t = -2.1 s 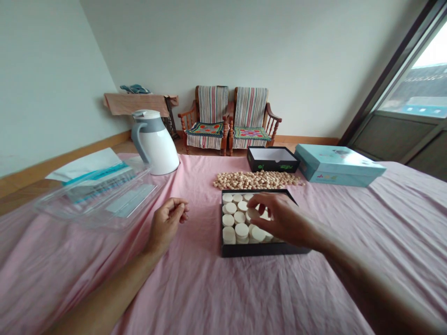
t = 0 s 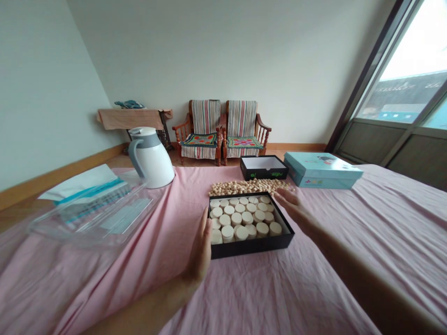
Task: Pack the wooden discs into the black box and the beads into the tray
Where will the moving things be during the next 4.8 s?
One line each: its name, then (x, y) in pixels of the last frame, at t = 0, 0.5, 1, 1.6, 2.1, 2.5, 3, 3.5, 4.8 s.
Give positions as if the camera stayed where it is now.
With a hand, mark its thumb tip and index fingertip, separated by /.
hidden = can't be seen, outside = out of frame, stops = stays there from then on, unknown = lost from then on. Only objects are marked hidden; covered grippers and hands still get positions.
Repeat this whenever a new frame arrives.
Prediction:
black box lid with green print: (263, 167) (262, 167) (254, 152) (249, 153) (251, 187) (252, 199) (252, 209) (249, 211) (248, 222)
right hand: (275, 194)/(272, 190) (267, 174)/(262, 166) (263, 163)/(260, 163) (291, 171)/(286, 169) (290, 184)/(275, 179) (289, 192)/(273, 190) (289, 208)/(275, 206) (286, 203)/(272, 198) (283, 208)/(272, 213)

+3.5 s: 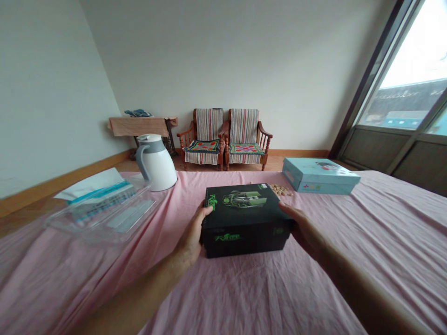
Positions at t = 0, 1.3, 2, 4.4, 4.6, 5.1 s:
black box lid with green print: (244, 212) (244, 223) (248, 215) (260, 171) stops
pile of wooden beads: (281, 191) (281, 191) (281, 191) (281, 191) (281, 191) (252, 190)
left hand: (212, 208)/(218, 206) (212, 212)/(214, 210) (224, 218)/(219, 205) (247, 180)/(245, 179) (261, 187)/(254, 186) (271, 187)/(257, 187)
right hand: (278, 204)/(267, 200) (277, 210)/(268, 215) (280, 213)/(271, 206) (271, 222)/(268, 221) (272, 223)/(268, 222) (272, 224)/(268, 225)

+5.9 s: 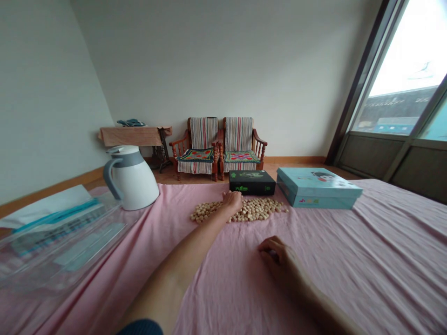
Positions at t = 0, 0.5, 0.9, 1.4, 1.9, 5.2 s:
clear plastic tray: (56, 246) (56, 246) (56, 246) (56, 246) (32, 250) hidden
pile of wooden beads: (242, 210) (242, 210) (242, 210) (242, 210) (242, 210) (251, 211)
right hand: (265, 253)/(259, 255) (265, 254)/(259, 255) (265, 255)/(260, 256) (265, 256)/(262, 254) (266, 256)/(262, 255) (189, 215)/(193, 209)

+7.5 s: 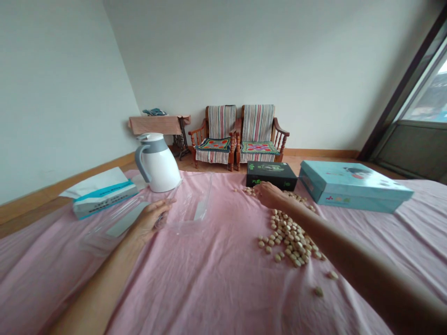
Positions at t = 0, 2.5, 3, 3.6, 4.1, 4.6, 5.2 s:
clear plastic tray: hidden (203, 198) (225, 209) stops
pile of wooden beads: (290, 226) (293, 228) (303, 220) (299, 217) stops
right hand: (258, 195)/(257, 198) (271, 210)/(269, 213) (291, 269)/(273, 242) (265, 228)/(260, 231) (268, 230)/(261, 230) (271, 209)/(263, 205) (270, 216)/(265, 212)

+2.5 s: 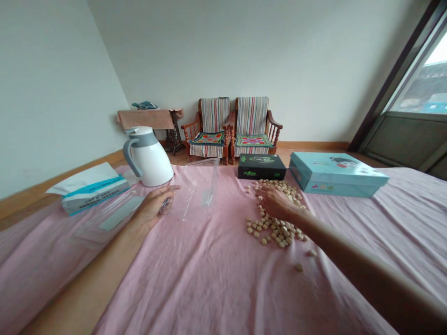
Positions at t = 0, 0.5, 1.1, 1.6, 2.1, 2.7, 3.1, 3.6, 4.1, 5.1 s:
clear plastic tray: (193, 190) (215, 200) stops
pile of wooden beads: (278, 214) (286, 206) stops
left hand: (181, 193)/(183, 188) (202, 201)/(201, 195) (197, 207)/(198, 208) (200, 211)/(192, 198) (209, 222)/(205, 221) (208, 221)/(203, 223) (209, 221)/(204, 223) (198, 211)/(191, 197) (198, 211)/(193, 199) (198, 210)/(196, 201)
right hand: (259, 199)/(258, 202) (275, 250)/(259, 228) (253, 216)/(249, 219) (256, 218)/(249, 218) (257, 197)/(250, 194) (256, 204)/(252, 201) (251, 218)/(248, 218) (253, 204)/(249, 201) (255, 226)/(250, 226) (261, 213)/(259, 220)

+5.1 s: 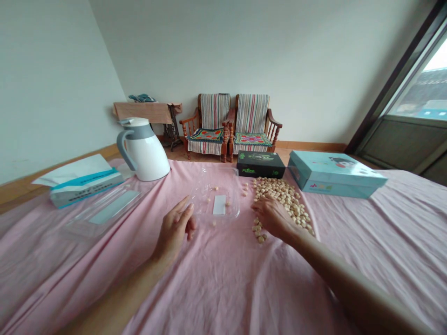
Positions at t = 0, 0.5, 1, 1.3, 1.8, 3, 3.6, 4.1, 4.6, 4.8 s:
left hand: (194, 206)/(192, 196) (195, 205)/(193, 196) (193, 208)/(185, 191) (194, 209)/(186, 191) (191, 209)/(184, 190) (194, 209)/(186, 190) stops
right hand: (258, 210)/(257, 218) (256, 212)/(251, 215) (253, 195)/(249, 191) (256, 199)/(249, 198) (258, 229)/(255, 232) (257, 211)/(252, 212) (262, 212)/(259, 219) (252, 201)/(247, 196) (261, 223)/(256, 226) (260, 215)/(255, 217)

